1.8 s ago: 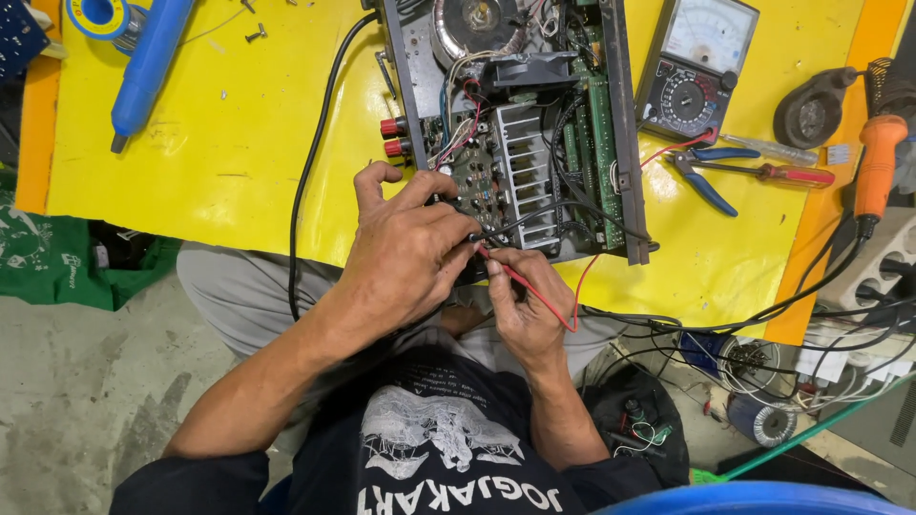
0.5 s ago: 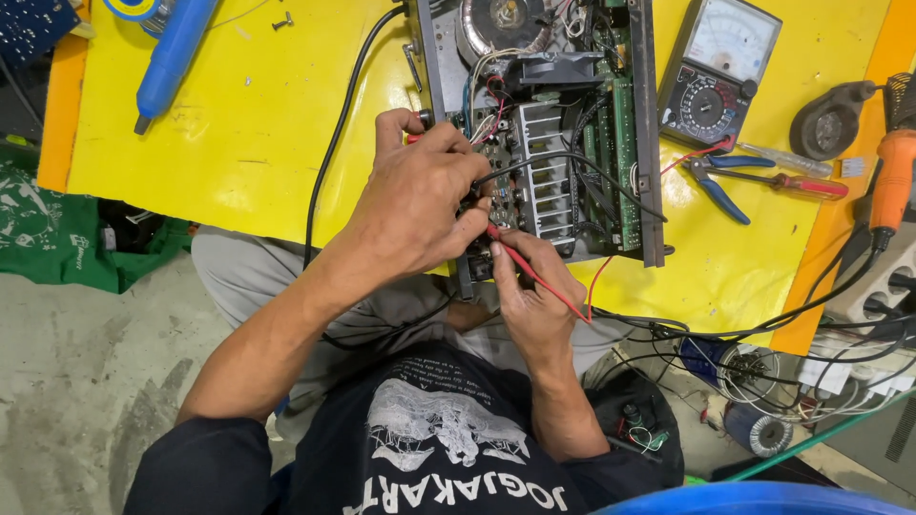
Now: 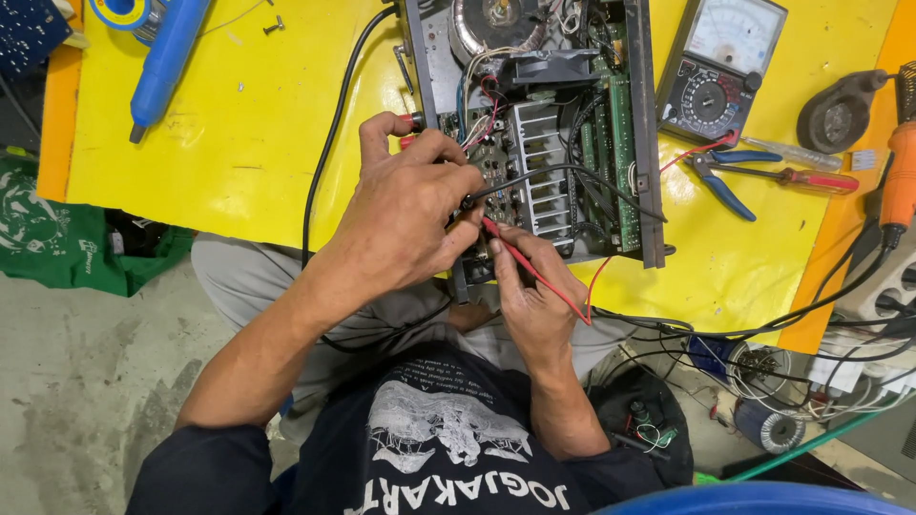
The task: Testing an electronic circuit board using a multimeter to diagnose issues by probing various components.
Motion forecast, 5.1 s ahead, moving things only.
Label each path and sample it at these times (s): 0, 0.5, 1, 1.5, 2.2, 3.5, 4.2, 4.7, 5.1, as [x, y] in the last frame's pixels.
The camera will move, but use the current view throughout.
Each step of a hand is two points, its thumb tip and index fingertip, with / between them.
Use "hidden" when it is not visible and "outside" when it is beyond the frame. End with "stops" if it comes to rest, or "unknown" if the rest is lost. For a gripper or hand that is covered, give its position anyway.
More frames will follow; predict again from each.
red multimeter test probe: [508, 246] [519, 230] [510, 217] [506, 215] [506, 213] [508, 210] stops
black multimeter test probe: [474, 197] [470, 170] [493, 173] stops
left hand: [477, 215]/[477, 198] [484, 175]/[486, 163] [492, 177]/[494, 172] stops
right hand: [497, 246]/[506, 237] [512, 236]/[523, 219] [499, 211]/[505, 205] [501, 212]/[505, 206] [502, 212]/[504, 206] [506, 210]/[509, 203] stops

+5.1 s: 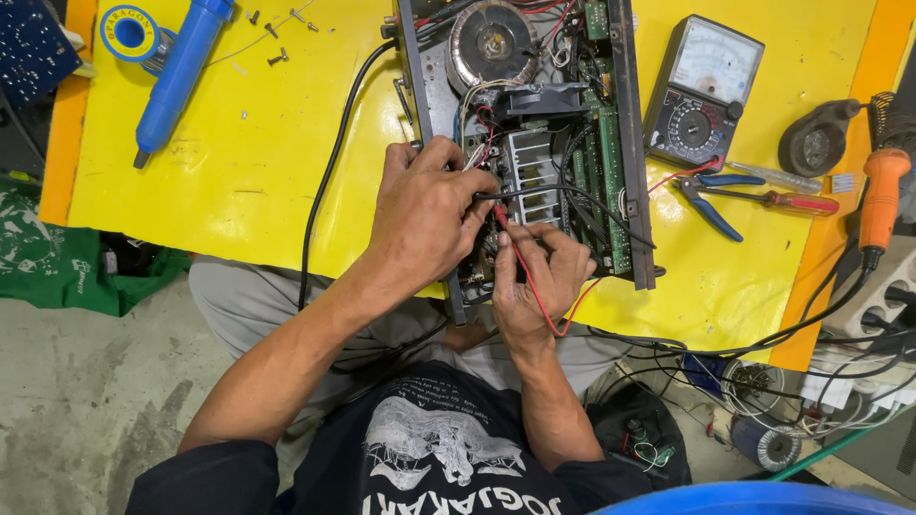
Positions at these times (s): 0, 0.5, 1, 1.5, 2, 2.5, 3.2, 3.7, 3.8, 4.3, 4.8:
red multimeter test probe: [505, 223] [505, 221] [503, 221] [506, 222] [507, 222] [523, 230] [511, 201] stops
black multimeter test probe: [484, 196] [485, 194] [483, 195] [485, 199] [486, 199] [460, 175] [484, 177] stops
left hand: [485, 198]/[494, 193] [487, 198]/[493, 195] [487, 198]/[494, 192] [485, 204]/[493, 196] [485, 203]/[492, 198] [475, 177]/[479, 168] [482, 183]/[489, 177] stops
right hand: [504, 229]/[507, 218] [504, 228]/[506, 219] [504, 233]/[507, 225] [503, 228]/[507, 221] [505, 228]/[509, 220] [521, 232]/[522, 227] [506, 200]/[511, 197] stops

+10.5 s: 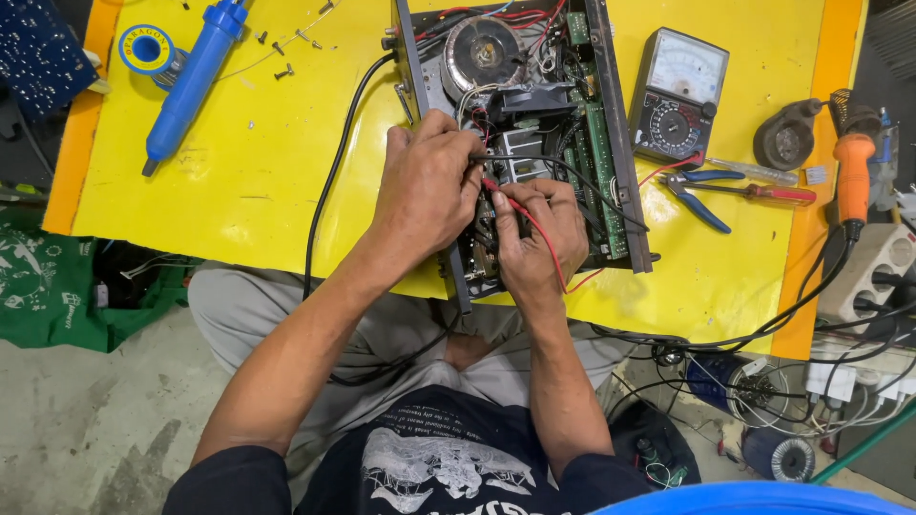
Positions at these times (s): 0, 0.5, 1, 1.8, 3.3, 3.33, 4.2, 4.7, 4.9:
black multimeter test probe: [478, 159] [478, 148] [475, 154] [473, 139] [476, 171] stops
left hand: [476, 166]/[484, 161] [479, 163]/[480, 153] [482, 163]/[487, 156] [478, 149]/[488, 134] [478, 169]/[488, 155] [478, 169]/[489, 154] [482, 171]/[489, 162] stops
right hand: [499, 194]/[501, 191] [499, 196]/[506, 188] [496, 195]/[502, 190] [502, 198]/[506, 194] [503, 198]/[510, 192] [504, 197]/[511, 191] [515, 198]/[521, 189] [515, 198]/[521, 193] [512, 199]/[517, 196]

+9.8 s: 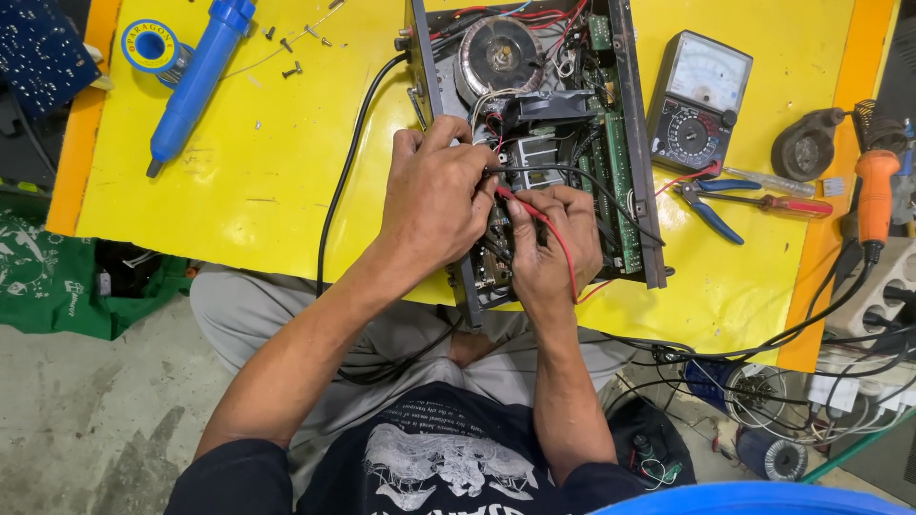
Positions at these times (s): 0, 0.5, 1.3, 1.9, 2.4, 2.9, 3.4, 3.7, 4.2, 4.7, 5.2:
red multimeter test probe: [517, 200] [517, 200] [517, 198] [519, 201] [514, 229] stops
right hand: [513, 201]/[516, 196] [513, 197]/[514, 191] [515, 199]/[514, 192] [522, 202]/[522, 195] [512, 235]/[516, 229] stops

